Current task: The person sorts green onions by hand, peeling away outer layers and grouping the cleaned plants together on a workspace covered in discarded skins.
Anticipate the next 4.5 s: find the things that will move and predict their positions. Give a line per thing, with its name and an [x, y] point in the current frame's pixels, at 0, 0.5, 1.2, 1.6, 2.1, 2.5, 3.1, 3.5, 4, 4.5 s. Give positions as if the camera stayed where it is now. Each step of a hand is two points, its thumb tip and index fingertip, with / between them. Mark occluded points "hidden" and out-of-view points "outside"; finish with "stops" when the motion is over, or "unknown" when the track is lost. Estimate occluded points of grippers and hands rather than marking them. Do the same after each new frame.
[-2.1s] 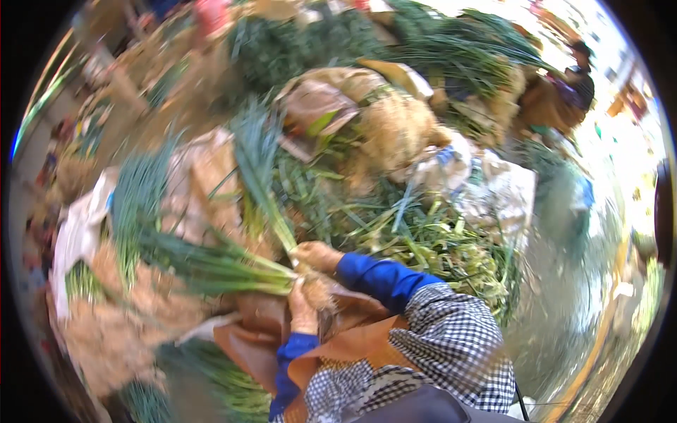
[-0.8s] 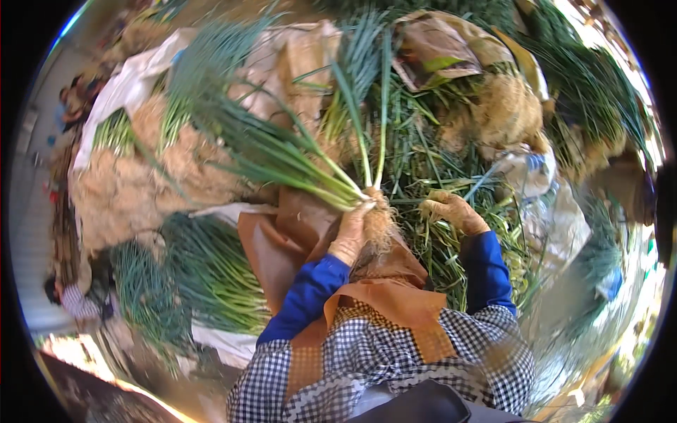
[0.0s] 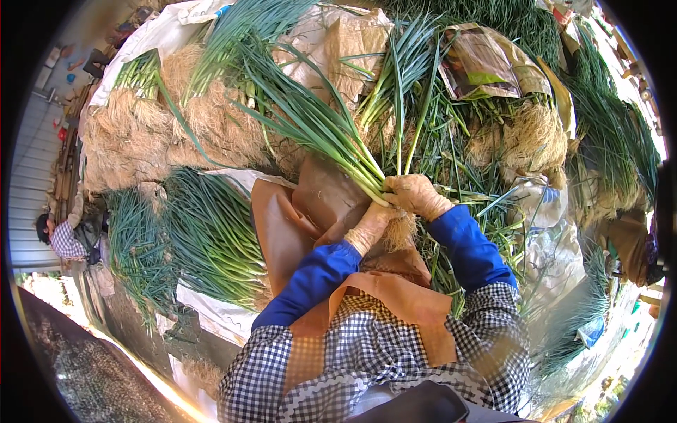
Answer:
large bunch of green onions: [341, 145] [342, 147] [340, 143] [336, 145] [342, 145] [358, 152] [365, 153] [357, 142] [355, 148] [325, 147]
left hand: [404, 212]/[401, 192] [398, 199]/[398, 188] [398, 200]/[396, 184] [391, 195]/[396, 188] [392, 193]/[397, 190] [402, 203]/[405, 201] [405, 208]/[407, 209] [391, 191]/[392, 192] [379, 213]/[384, 213] [316, 216]/[331, 198]
right hand: [385, 194]/[387, 185] [502, 216]/[506, 215] [531, 214]/[530, 208] [399, 223]/[404, 221] [414, 216]/[422, 220] [406, 236]/[414, 243] [393, 237]/[403, 240] [441, 271]/[441, 278] [384, 188]/[390, 184] [356, 203]/[344, 203]

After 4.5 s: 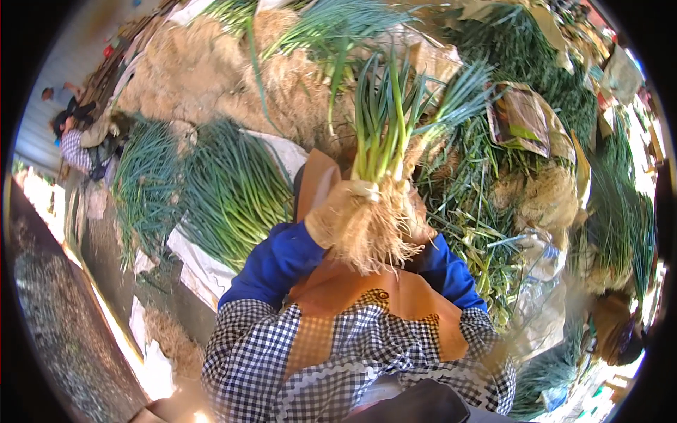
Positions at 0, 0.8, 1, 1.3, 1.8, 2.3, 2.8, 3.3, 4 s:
large bunch of green onions: [383, 143] [181, 203] [230, 231] [229, 238] [234, 210] hidden hidden hidden hidden
small bunch of green onions: [442, 118] [442, 118] [442, 118] [442, 118] [442, 118] [446, 128] [456, 140] [458, 145] [458, 147]
left hand: [365, 193]/[380, 184] [213, 229]/[214, 213] [265, 254]/[270, 251] [256, 268]/[256, 266] [263, 254]/[258, 248] [394, 170]/[389, 154] [427, 194]/[434, 195] [431, 211]/[433, 216] [430, 209]/[433, 214]
right hand: [402, 194]/[388, 193] [463, 184]/[464, 202] [466, 196]/[465, 212] [459, 191]/[457, 203] [462, 167]/[456, 172] [435, 157]/[432, 157] [452, 162]/[448, 172] [450, 173]/[442, 180] [442, 182]/[431, 183]

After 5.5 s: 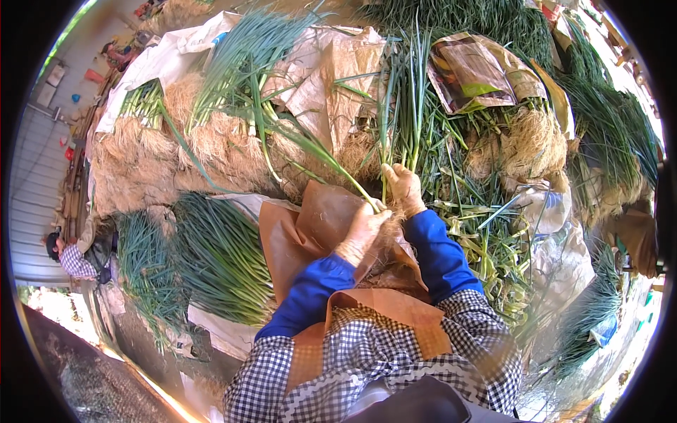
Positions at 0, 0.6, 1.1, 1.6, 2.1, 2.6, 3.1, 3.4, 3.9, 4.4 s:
small bunch of green onions: [402, 137] [373, 155] [403, 157] [400, 158] [399, 155] [400, 156] [405, 152] [398, 155] [405, 151] [402, 151]
left hand: [388, 213]/[383, 206] [367, 198]/[365, 189] [407, 222]/[402, 220] [401, 217]/[396, 210] [400, 212]/[393, 206] [399, 211]/[395, 206] [392, 205]/[396, 202] [383, 201]/[390, 201] [386, 202]/[392, 203] [390, 207]/[394, 207]
right hand: [387, 168]/[392, 178] [429, 182]/[439, 185] [402, 180]/[406, 186] [467, 210]/[475, 220] [425, 246]/[430, 242] [399, 215]/[404, 223] [408, 165]/[413, 169] [397, 221]/[406, 227] [405, 196]/[410, 191] [406, 175]/[403, 179]

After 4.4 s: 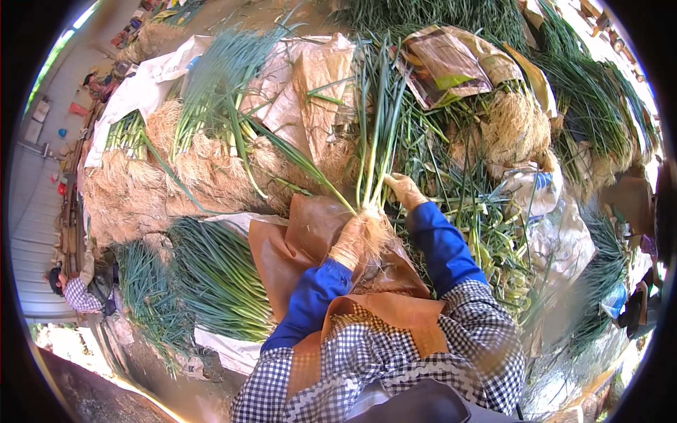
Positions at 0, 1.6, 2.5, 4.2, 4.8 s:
small bunch of green onions: [374, 153] [369, 157] [371, 159] [358, 160] [373, 161]
left hand: [370, 211]/[374, 210] [369, 219]/[373, 224] [361, 211]/[365, 215] [359, 222]/[361, 220] [369, 211]/[369, 211]
right hand: [383, 176]/[381, 181] [405, 205]/[409, 218] [437, 235]/[447, 236] [385, 256]/[384, 257] [386, 180]/[388, 180]

